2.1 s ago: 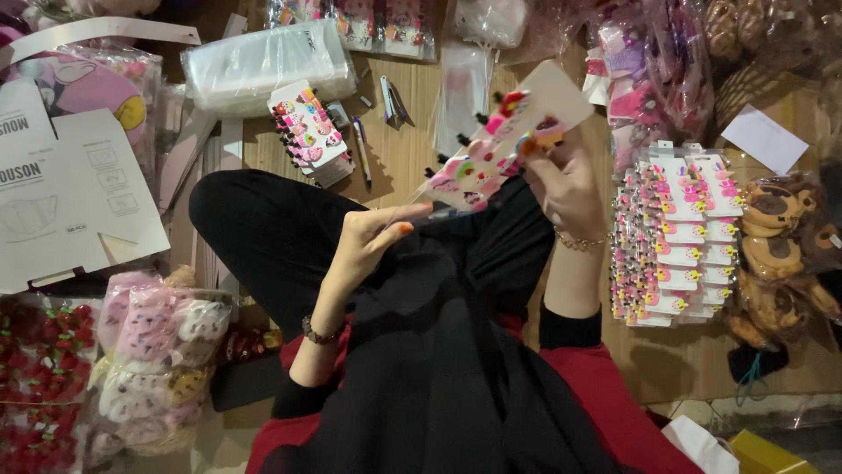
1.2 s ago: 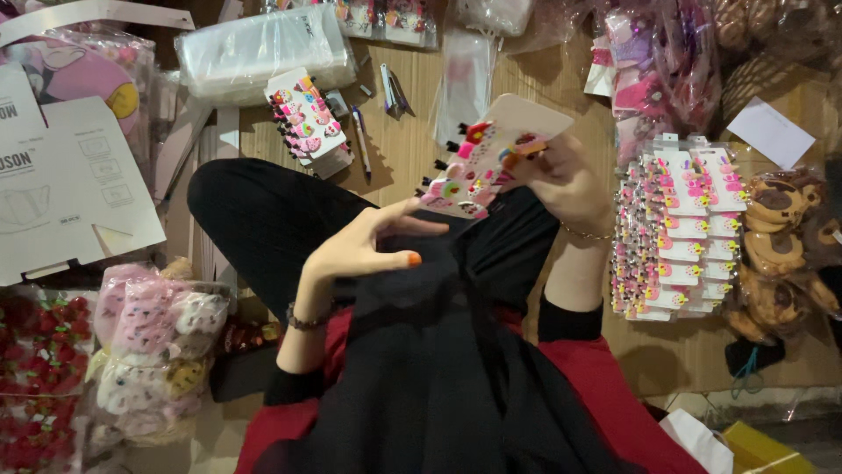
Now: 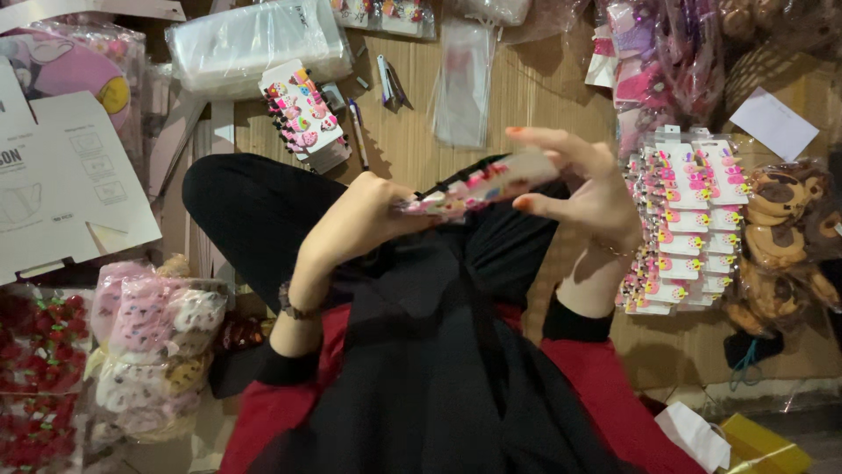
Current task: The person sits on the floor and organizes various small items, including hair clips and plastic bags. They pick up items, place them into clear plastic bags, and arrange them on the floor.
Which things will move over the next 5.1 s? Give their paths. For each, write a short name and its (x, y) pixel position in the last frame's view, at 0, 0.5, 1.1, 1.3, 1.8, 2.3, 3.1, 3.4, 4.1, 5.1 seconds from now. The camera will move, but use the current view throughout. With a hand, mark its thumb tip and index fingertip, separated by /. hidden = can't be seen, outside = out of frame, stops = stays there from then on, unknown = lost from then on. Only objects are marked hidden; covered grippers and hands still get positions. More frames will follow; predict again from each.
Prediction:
white card of colorful hair clips: (476, 187) (463, 208) (465, 209) (464, 213) (462, 215) (471, 146) (395, 168) (396, 168) (388, 161) (400, 150)
clear plastic bag: (401, 211) (394, 209) (395, 211) (364, 214) (351, 213) (408, 135) (319, 115) (337, 125) (345, 115) (350, 102)
left hand: (429, 229)/(413, 229) (434, 229)/(442, 213) (429, 236)/(419, 221) (430, 243)/(427, 221) (434, 241)/(437, 218) (480, 189)/(464, 165) (385, 148)/(353, 104) (402, 150)/(375, 114) (397, 138)/(381, 121) (420, 155)/(408, 126)
right hand: (510, 206)/(508, 137) (492, 209)/(482, 210) (495, 200)/(479, 201) (488, 214)/(476, 213) (476, 223)/(465, 213) (489, 181)/(498, 170) (436, 208)/(441, 184) (430, 211)/(440, 192) (438, 200)/(444, 184) (447, 197)/(457, 178)

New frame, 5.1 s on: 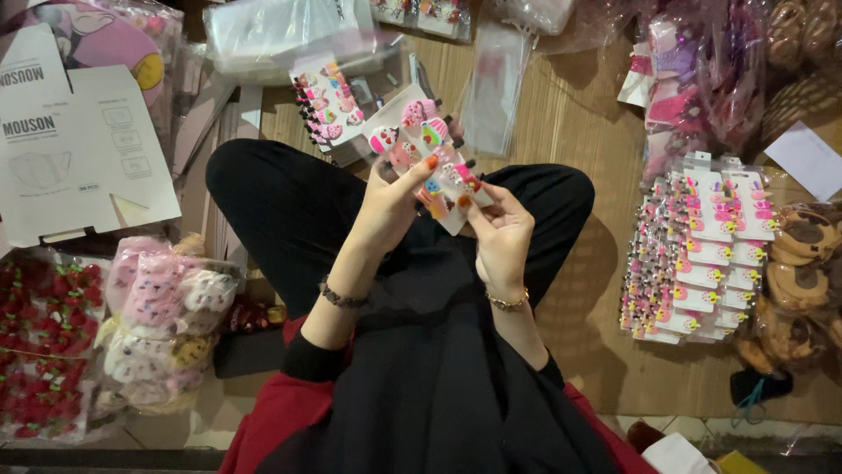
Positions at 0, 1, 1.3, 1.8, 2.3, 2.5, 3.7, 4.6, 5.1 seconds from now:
white card of colorful hair clips: (424, 158) (397, 146) (370, 136) (362, 128) (374, 121) (378, 116) (418, 124) (430, 166) (423, 167)
clear plastic bag: (379, 105) (349, 104) (332, 106) (312, 98) (322, 81) (331, 75) (390, 102) (419, 150) (423, 167)
left hand: (444, 168)/(434, 136) (415, 164)/(403, 147) (394, 137)/(378, 126) (377, 141)/(362, 126) (390, 132)/(370, 119) (392, 131)/(375, 114) (442, 139)/(428, 119) (431, 192)/(418, 156) (427, 167)/(414, 133)
right hand: (465, 207)/(477, 190) (465, 204)/(460, 198) (463, 202)/(460, 197) (482, 115)/(481, 106) (485, 68)/(486, 77) (526, 34)/(527, 51) (440, 165)/(437, 143) (447, 198)/(459, 177) (444, 205)/(451, 193)

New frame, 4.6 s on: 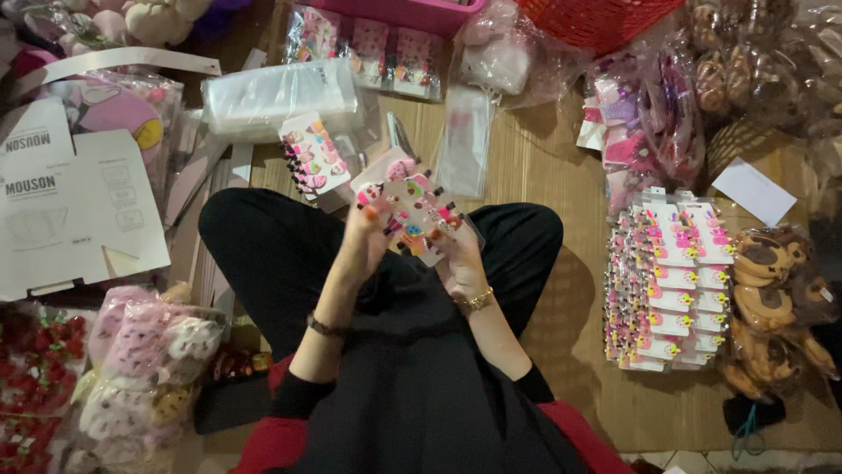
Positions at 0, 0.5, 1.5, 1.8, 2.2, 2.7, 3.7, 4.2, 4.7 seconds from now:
white card of colorful hair clips: (405, 204) (400, 206) (390, 204) (356, 200) (295, 202) (298, 203) (295, 217) (345, 192) hidden
clear plastic bag: (395, 191) (400, 206) (404, 221) (370, 214) (310, 212) (310, 212) (324, 221) (367, 179) (402, 182)
left hand: (407, 228)/(394, 196) (402, 205)/(390, 177) (415, 220)/(409, 198) (379, 217)/(370, 198) (341, 226)/(327, 208) (341, 229)/(328, 217) (327, 219)/(327, 211) (364, 214)/(391, 193) (338, 237)/(342, 210)
right hand: (421, 232)/(432, 214) (421, 240)/(427, 229) (425, 244)/(423, 224) (400, 240)/(398, 222) (334, 243)/(328, 217) (349, 243)/(346, 221) (390, 232)/(383, 209) (397, 195)/(406, 172) (438, 166)/(428, 147)

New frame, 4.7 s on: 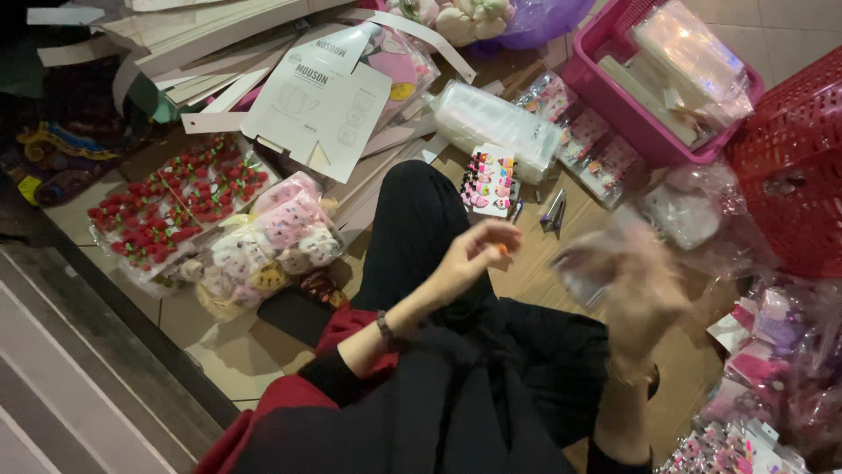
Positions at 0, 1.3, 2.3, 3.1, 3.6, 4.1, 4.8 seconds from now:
white card of colorful hair clips: hidden (509, 299) (485, 305) (498, 217) (499, 230) (487, 244) (501, 247)
clear plastic bag: (599, 257) (509, 288) (493, 281) (502, 208) (503, 222) (490, 236) (502, 244)
left hand: (509, 260)/(523, 243) (509, 242)/(528, 227) (498, 240)/(505, 259) (492, 215)/(496, 218) (498, 233)/(497, 235) (493, 243)/(489, 250) (493, 221)/(489, 251)
right hand: (643, 266)/(645, 247) (550, 254)/(547, 254) (530, 261)/(522, 268) (546, 166)/(535, 159) (556, 187)/(554, 177) (533, 237)/(525, 234) (555, 255)/(538, 253)

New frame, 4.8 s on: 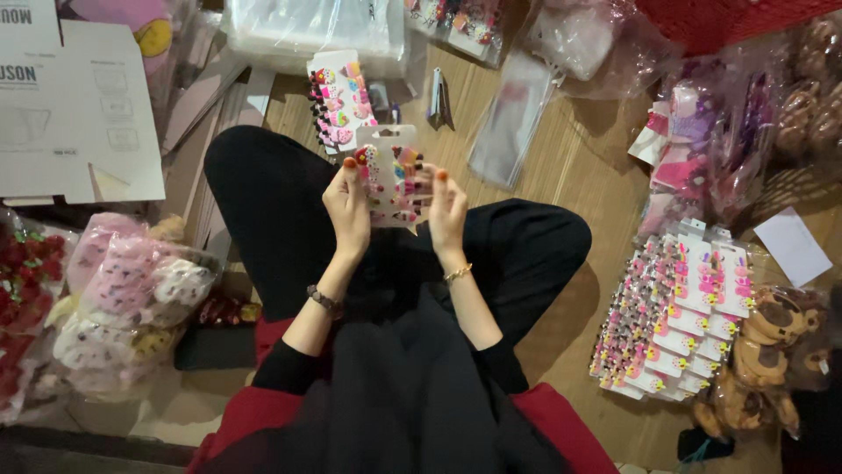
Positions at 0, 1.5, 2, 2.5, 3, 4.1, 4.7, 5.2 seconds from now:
white card of colorful hair clips: (389, 175) (465, 68) (452, 72) stops
clear plastic bag: (389, 171) (465, 65) (451, 69) stops
small metal stapler: (438, 99) (551, 163) (546, 170) stops
clear plastic bag: hidden (516, 116) (514, 115) (487, 150) (452, 220) (385, 175) (271, 197) (265, 218)
left hand: (349, 170)/(366, 202) (458, 60)/(445, 30) (456, 151)/(458, 127) (436, 212)/(429, 170) (435, 246)/(449, 240) (341, 247)/(341, 222) (152, 189)/(165, 178) (136, 185)/(138, 154)
right hand: (436, 176)/(421, 176) (532, 167)/(550, 156) (487, 151)/(492, 135) (468, 182)/(459, 177) (447, 208)/(427, 189) (427, 146)/(435, 145) (366, 208)/(370, 202) (336, 253)/(336, 243)

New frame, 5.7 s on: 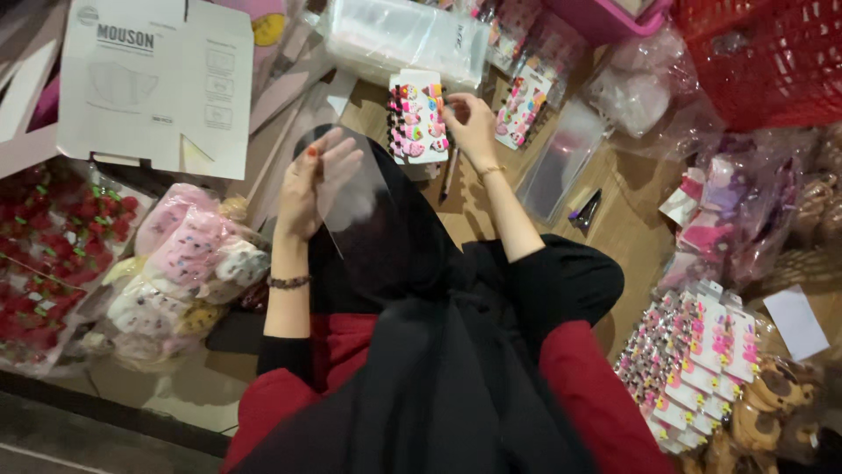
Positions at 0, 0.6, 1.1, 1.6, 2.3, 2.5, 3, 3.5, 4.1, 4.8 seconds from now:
clear plastic bag: (362, 217) (358, 201) (360, 216) (356, 216) (383, 212) (437, 226) (462, 217) (514, 255) (497, 268) (514, 268)
white card of colorful hair clips: (417, 116) (412, 120) (417, 122) (420, 126) (492, 155) (497, 189) (527, 259) (530, 265) (500, 292) (509, 290)
left hand: (312, 153)/(334, 134) (321, 151)/(334, 129) (322, 155)/(322, 120) (321, 156)/(325, 129) (356, 177)/(344, 147) (440, 226)/(471, 208) (471, 220)/(494, 207) (532, 351)/(552, 254) (511, 335)/(528, 292) (513, 366)/(540, 288)
right hand: (427, 106)/(440, 88) (405, 83)/(408, 71) (418, 91)/(426, 79) (427, 106)/(431, 95) (505, 176)/(501, 179) (518, 234)/(525, 244) (603, 283)/(602, 285) (586, 297)/(592, 286) (563, 293)/(577, 285) (563, 325)/(571, 333)

